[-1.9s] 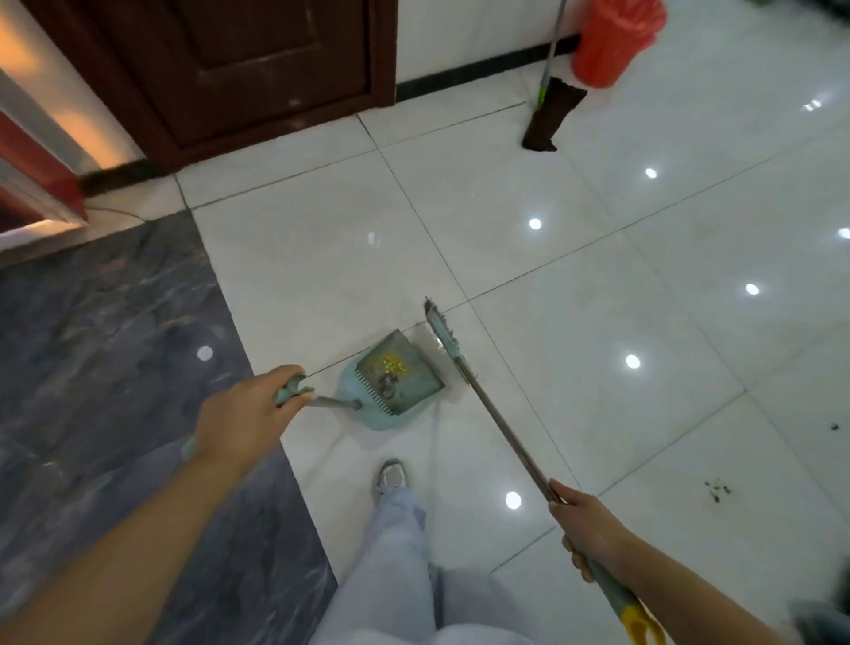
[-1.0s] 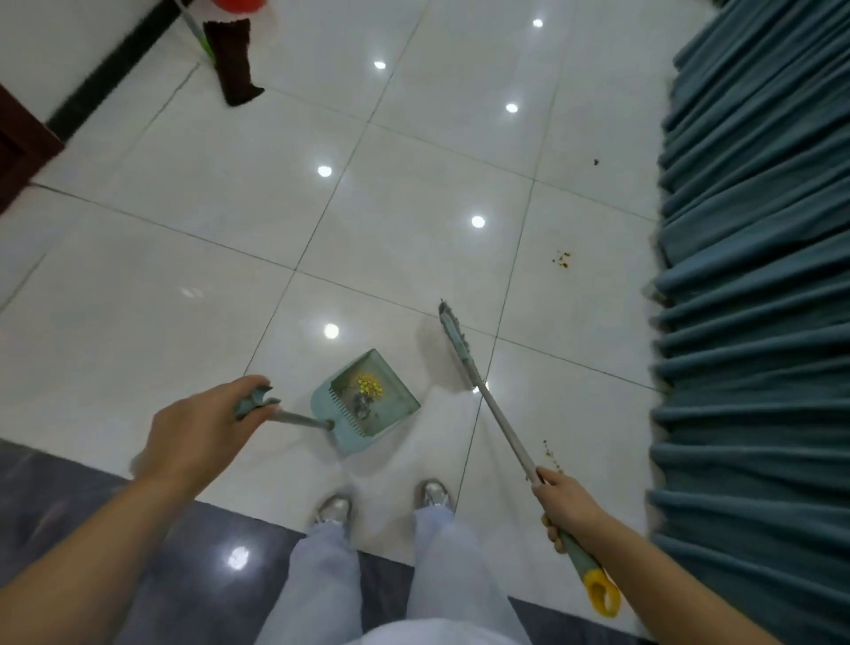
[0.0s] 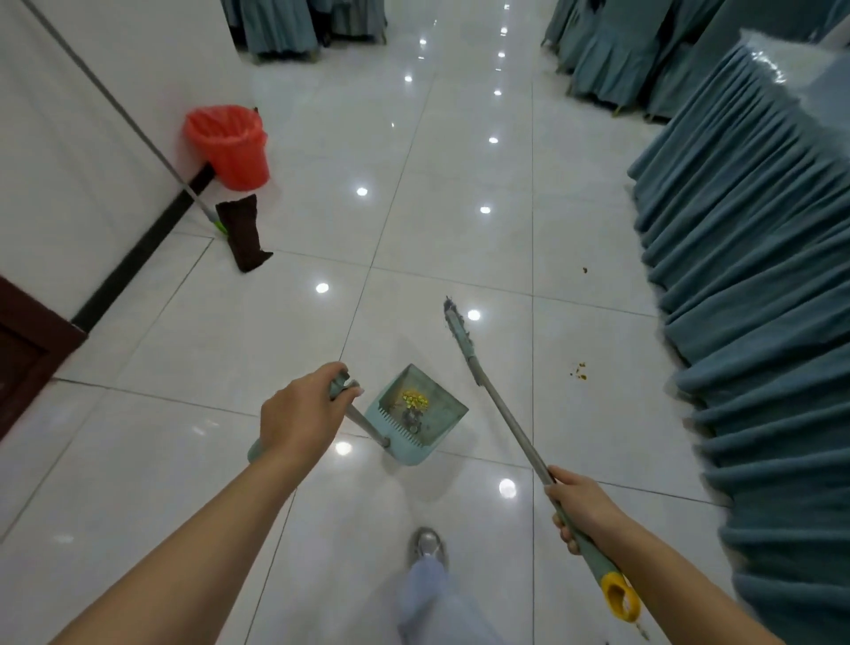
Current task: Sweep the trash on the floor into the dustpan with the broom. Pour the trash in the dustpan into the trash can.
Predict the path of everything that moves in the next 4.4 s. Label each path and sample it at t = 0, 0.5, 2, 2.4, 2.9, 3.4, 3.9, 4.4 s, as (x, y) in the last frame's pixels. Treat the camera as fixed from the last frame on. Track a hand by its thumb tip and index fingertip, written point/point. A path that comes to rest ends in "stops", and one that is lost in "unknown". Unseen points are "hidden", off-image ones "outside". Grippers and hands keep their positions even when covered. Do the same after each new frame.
teal long-handled dustpan: (412, 419) (365, 229) outside outside outside (178, 12) (172, 2) (171, 3)
teal broom with yellow handle tip: (518, 432) (453, 262) (300, 41) (276, 31) (260, 17) (248, 19) (243, 14) (237, 11)
pile of yellow and gray trash: (414, 402) (365, 218) outside outside (187, 8) (188, 23) hidden hidden
left hand: (361, 380)/(347, 372) (319, 200)/(308, 195) outside outside (125, 27)/(136, 46) (151, 68)/(154, 61) (161, 61)/(161, 55) (160, 62)/(163, 65)
right hand: (555, 485)/(542, 465) (481, 283)/(476, 283) (319, 45)/(319, 50) (294, 35)/(298, 42) (279, 17)/(281, 24) (267, 17)/(268, 24) (263, 12)/(265, 18) (256, 11)/(258, 17)

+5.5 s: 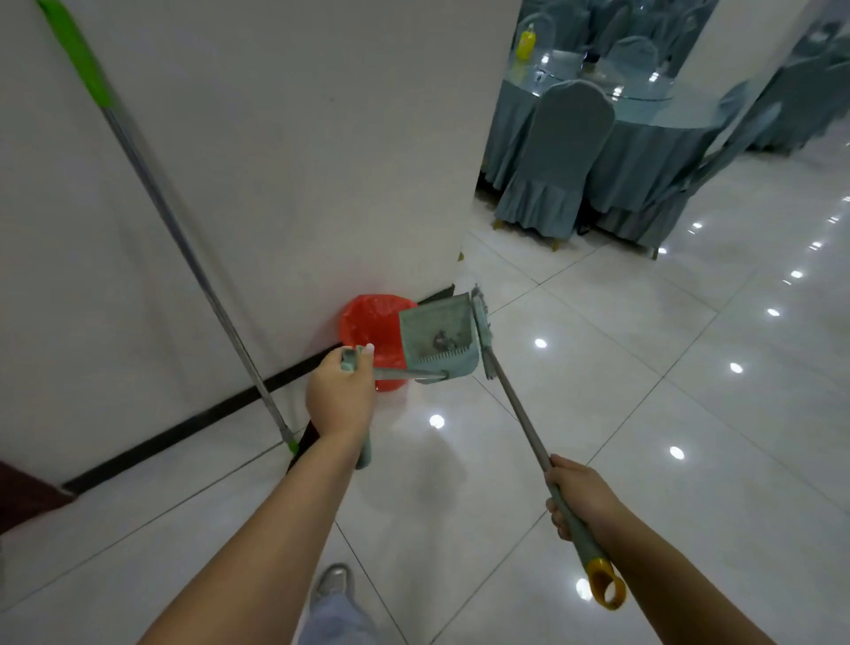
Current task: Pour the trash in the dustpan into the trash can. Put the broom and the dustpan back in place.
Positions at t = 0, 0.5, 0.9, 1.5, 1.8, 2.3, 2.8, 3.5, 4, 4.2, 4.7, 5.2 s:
teal long-handled dustpan: (440, 344) (436, 436) (423, 466) (424, 520) (426, 505) (429, 498) (424, 524) (424, 520) (417, 480) (413, 476) (405, 506) (405, 506)
teal broom with yellow handle tip: (522, 415) (533, 449) (481, 444) (444, 414) (447, 420) (444, 417) (441, 431) (441, 436) (419, 425) (422, 421) (426, 435) (426, 435)
left hand: (367, 339)/(368, 360) (436, 423)/(418, 425) (429, 405)/(415, 401) (431, 410)/(433, 407) (435, 407)/(440, 406) (435, 409)/(442, 409) (435, 410)/(443, 411) (432, 428)/(445, 425) (428, 429)/(443, 399) (427, 432)/(438, 405) (414, 426)/(412, 397) (327, 432)/(327, 393)
right hand: (553, 474)/(542, 461) (558, 498)/(554, 496) (491, 447)/(487, 442) (441, 386)/(443, 384) (445, 387)/(443, 386) (451, 394)/(439, 393) (433, 436)/(449, 405) (431, 447)/(450, 411) (410, 426)/(420, 424) (410, 426)/(420, 425) (414, 440)/(452, 428) (355, 445)/(387, 409)

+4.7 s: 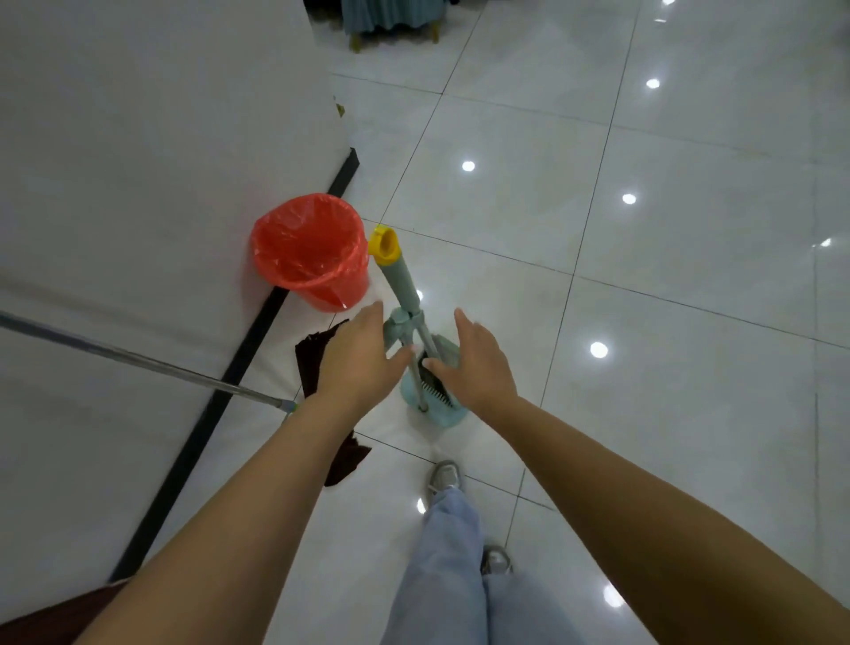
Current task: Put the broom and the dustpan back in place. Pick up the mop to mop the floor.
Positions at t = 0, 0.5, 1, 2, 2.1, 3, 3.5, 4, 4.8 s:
flat mop with green grip and brown pad: (133, 359) (133, 359) (133, 359) outside outside outside outside outside outside
left hand: (414, 342)/(390, 309) (309, 445)/(272, 386) outside outside outside outside outside unknown
right hand: (423, 355)/(456, 313) (359, 454)/(372, 366) outside/(21, 328) outside/(14, 343) outside/(13, 369) outside outside outside outside

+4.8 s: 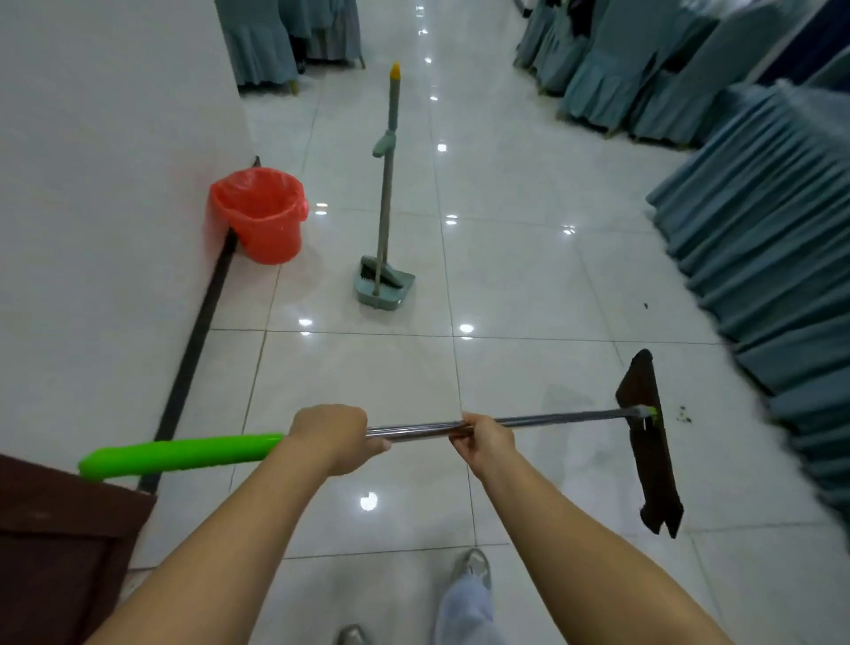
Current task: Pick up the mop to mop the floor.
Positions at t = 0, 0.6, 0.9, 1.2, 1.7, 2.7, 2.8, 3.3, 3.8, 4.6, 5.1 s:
flat mop with green grip and brown pad: (432, 430) (606, 405) (661, 385) (670, 380) (655, 393) (562, 418) (560, 415) (554, 369) (605, 313) (684, 296) (683, 327)
left hand: (392, 436)/(356, 441) (571, 423)/(545, 435) (604, 414)/(577, 434) (624, 401)/(592, 416) (617, 423)/(599, 436) (531, 457)/(519, 468) (527, 451)/(516, 461) (514, 401)/(507, 410) (568, 334)/(558, 341) (669, 318)/(665, 326) (671, 355)/(670, 365)
right hand: (455, 420)/(462, 420) (574, 415)/(566, 412) (633, 432)/(619, 435) (643, 440)/(632, 444) (638, 456)/(625, 463) (532, 439)/(529, 439) (532, 431)/(530, 433) (532, 387)/(528, 389) (584, 333)/(580, 334) (667, 318)/(664, 317) (663, 347)/(659, 347)

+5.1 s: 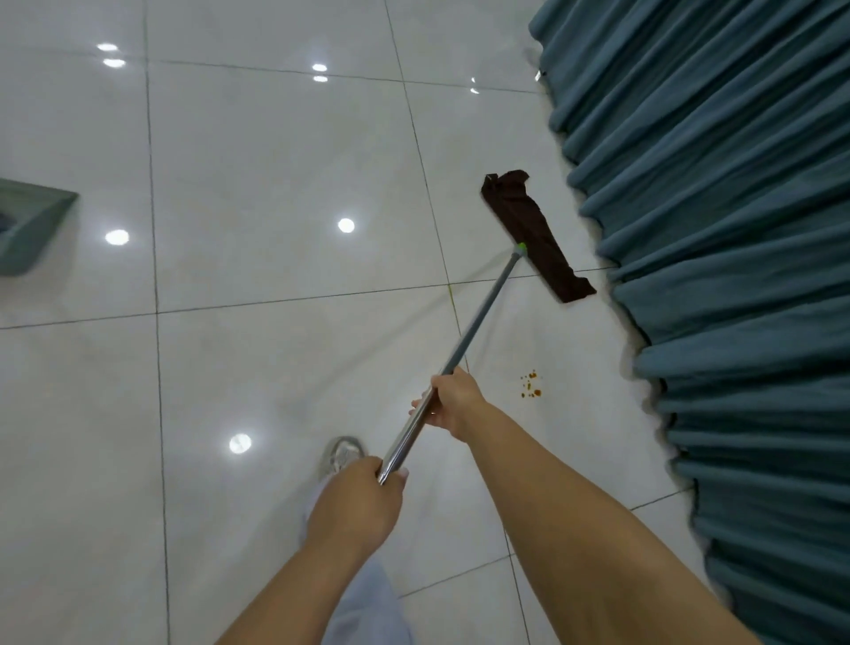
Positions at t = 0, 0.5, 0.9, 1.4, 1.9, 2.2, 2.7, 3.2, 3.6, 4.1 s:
flat mop with green grip and brown pad: (452, 364) (474, 447) (567, 395) (578, 415) (562, 618) outside outside outside outside outside
left hand: (402, 457)/(393, 487) (440, 569)/(425, 593) (558, 494)/(550, 513) (574, 526)/(584, 552) outside outside outside outside outside outside
right hand: (432, 385)/(433, 377) (458, 458)/(456, 439) (545, 410)/(545, 387) (559, 437)/(553, 410) (540, 620)/(530, 575) outside outside outside outside outside

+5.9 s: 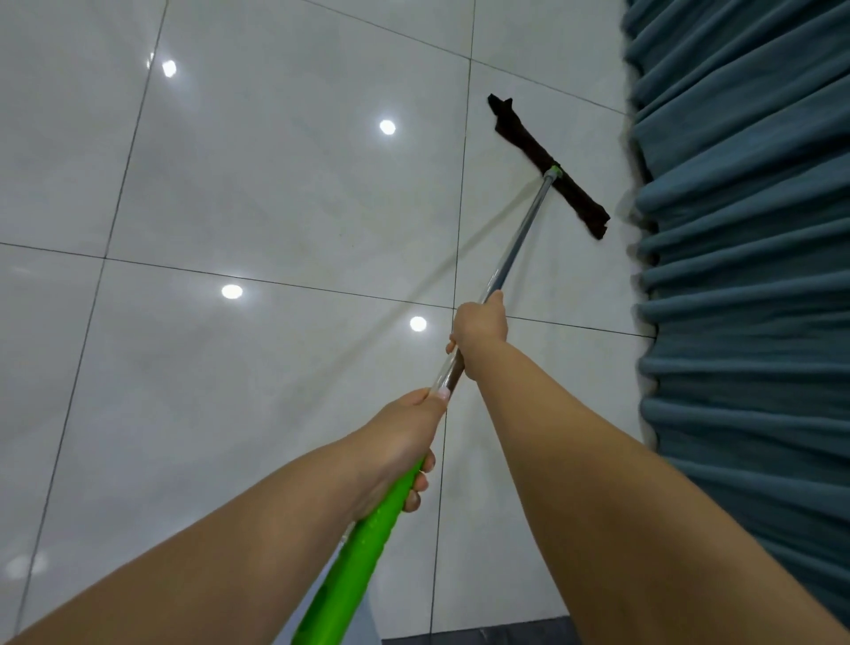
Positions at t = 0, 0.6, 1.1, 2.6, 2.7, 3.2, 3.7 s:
flat mop with green grip and brown pad: (491, 293) (216, 401) (370, 255) (180, 346) (221, 375) (411, 522) (252, 486)
left hand: (441, 387)/(447, 395) outside/(53, 602) (235, 347)/(243, 385) outside outside (259, 560)/(215, 586) (11, 493)/outside
right hand: (482, 308)/(481, 276) (183, 415)/(233, 373) (337, 287)/(374, 272) (170, 348)/(214, 347) (214, 371)/(253, 370) (385, 509)/(433, 510) (205, 464)/(288, 482)

